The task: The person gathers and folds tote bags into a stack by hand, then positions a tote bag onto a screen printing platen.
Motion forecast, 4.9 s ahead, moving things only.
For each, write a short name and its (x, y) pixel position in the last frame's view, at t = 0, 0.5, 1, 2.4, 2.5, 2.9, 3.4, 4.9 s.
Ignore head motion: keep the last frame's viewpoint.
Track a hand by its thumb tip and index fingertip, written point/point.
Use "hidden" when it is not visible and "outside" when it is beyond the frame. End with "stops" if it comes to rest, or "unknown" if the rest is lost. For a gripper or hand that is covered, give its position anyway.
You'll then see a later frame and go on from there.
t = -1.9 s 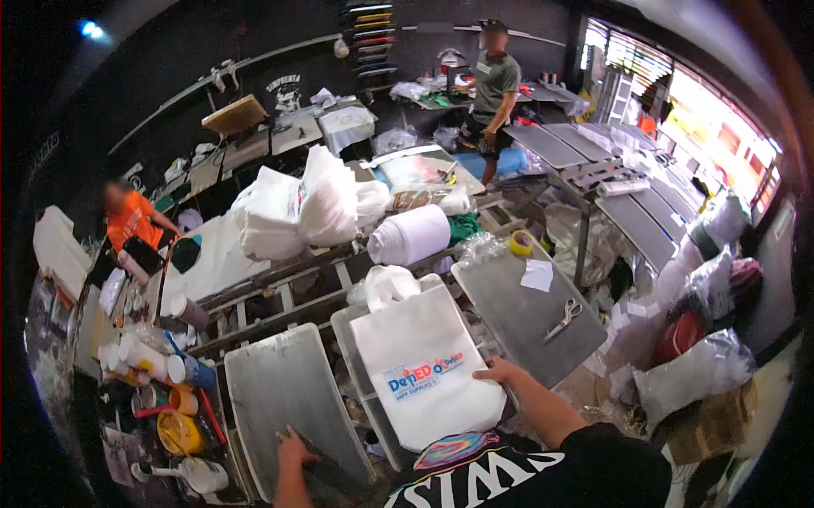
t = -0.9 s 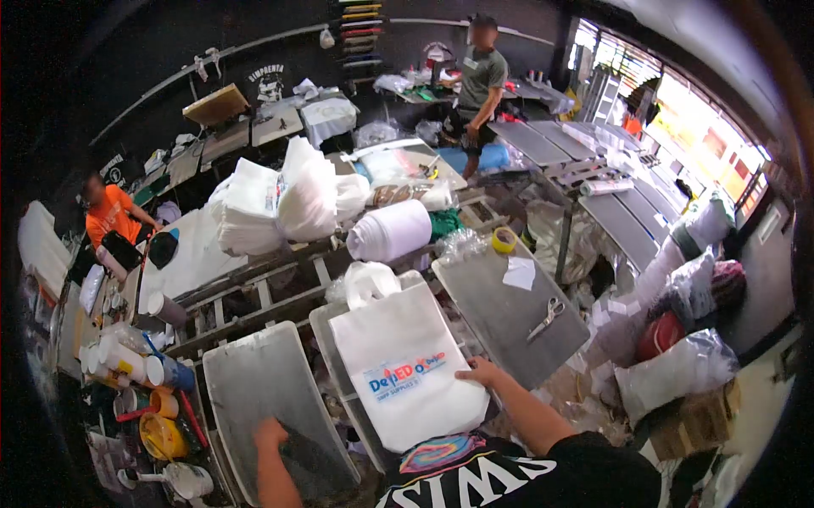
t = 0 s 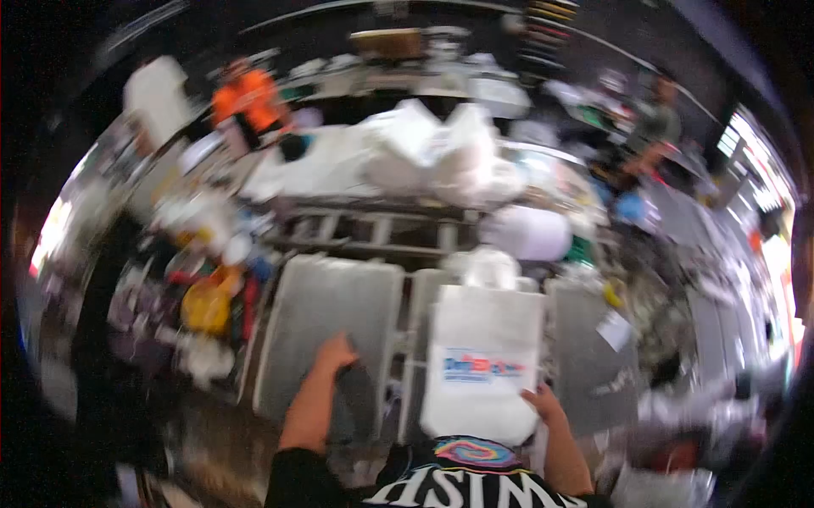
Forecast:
stack of white printed tote bags: (483, 357) (487, 357) (485, 356) (484, 358) (485, 357) (482, 358) (499, 372) (485, 363)
left hand: (359, 359)/(345, 336) (369, 365)/(355, 331) (367, 363)/(356, 330) (369, 366)/(354, 331) (369, 366)/(355, 330) (373, 365)/(368, 357) (466, 409)/(474, 384) (450, 404)/(458, 392)
right hand: (521, 394)/(527, 388) (523, 391)/(535, 385) (523, 392)/(534, 385) (521, 392)/(533, 386) (522, 392)/(533, 385) (523, 391)/(531, 387) (527, 407)/(545, 394) (524, 414)/(526, 408)

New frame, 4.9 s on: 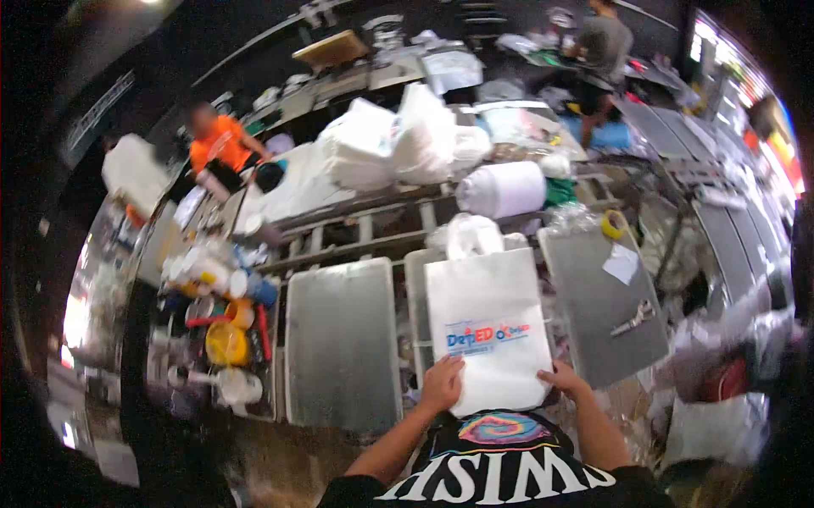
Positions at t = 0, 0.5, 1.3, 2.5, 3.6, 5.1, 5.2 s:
left hand: (457, 377)/(463, 363) (459, 375)/(465, 364) (349, 344)/(339, 324) (381, 381)/(367, 355) (416, 402)/(406, 382) (384, 347)/(369, 330) (395, 359)/(377, 338)
right hand: (538, 372)/(542, 365) (541, 326)/(553, 307) (469, 358)/(471, 325) (474, 354)/(473, 325) (584, 366)/(581, 367) stops

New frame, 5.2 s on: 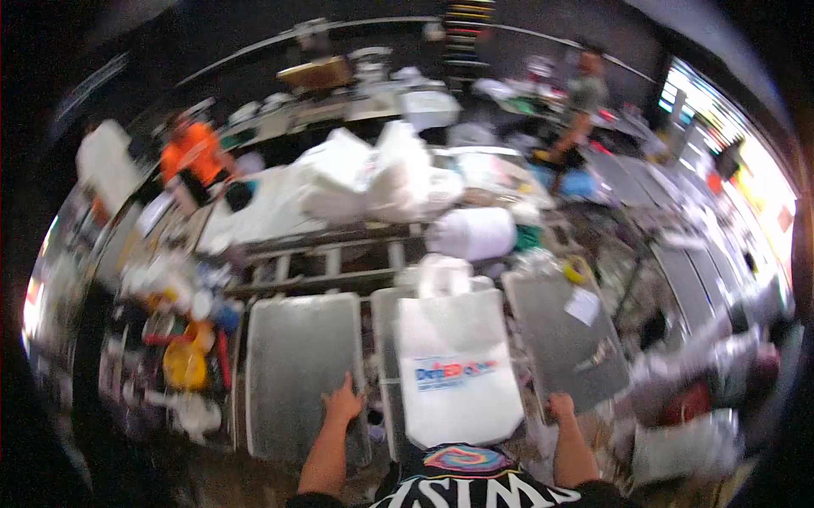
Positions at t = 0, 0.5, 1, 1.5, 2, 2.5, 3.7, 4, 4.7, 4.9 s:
left hand: (363, 394)/(345, 373) (337, 387)/(329, 363) (340, 394)/(326, 362) (338, 396)/(323, 364) (345, 392)/(325, 362) (321, 369)/(313, 360) (335, 366)/(312, 337) (324, 359)/(319, 343) (317, 352)/(314, 350) (317, 355)/(316, 352)

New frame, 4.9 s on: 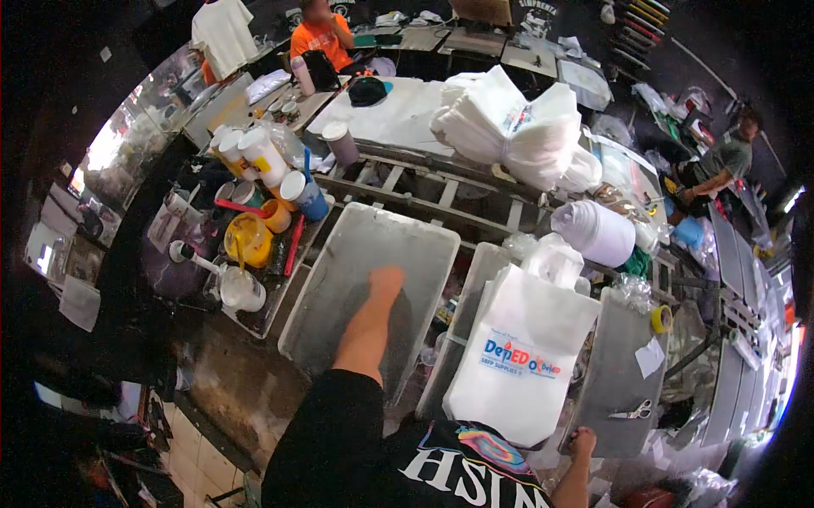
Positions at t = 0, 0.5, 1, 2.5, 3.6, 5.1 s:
left hand: (395, 281)/(394, 277) (356, 254)/(373, 264) (425, 352)/(411, 321) (441, 405)/(431, 387) (493, 415)/(493, 404) (463, 380)/(451, 363)
right hand: (581, 427)/(578, 429) (578, 425)/(576, 428) (572, 429)/(574, 430) (553, 462)/(560, 456) (565, 469)/(567, 462) (629, 382)/(632, 379)

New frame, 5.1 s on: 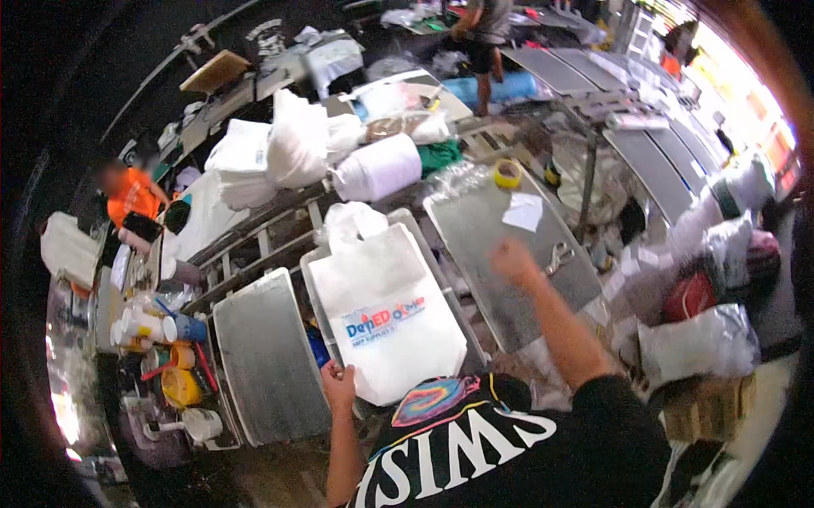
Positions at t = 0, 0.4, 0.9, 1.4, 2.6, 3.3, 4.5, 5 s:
left hand: (350, 368)/(334, 363) (352, 368)/(335, 363) (360, 367)/(340, 360) (359, 368)/(338, 360) outside outside unknown
right hand: (494, 254)/(500, 248) (566, 116)/(565, 112) (435, 330)/(451, 307) (432, 336)/(447, 308) (483, 333)/(505, 314) (484, 336)/(501, 322) (484, 338)/(501, 319) (491, 333)/(506, 320)

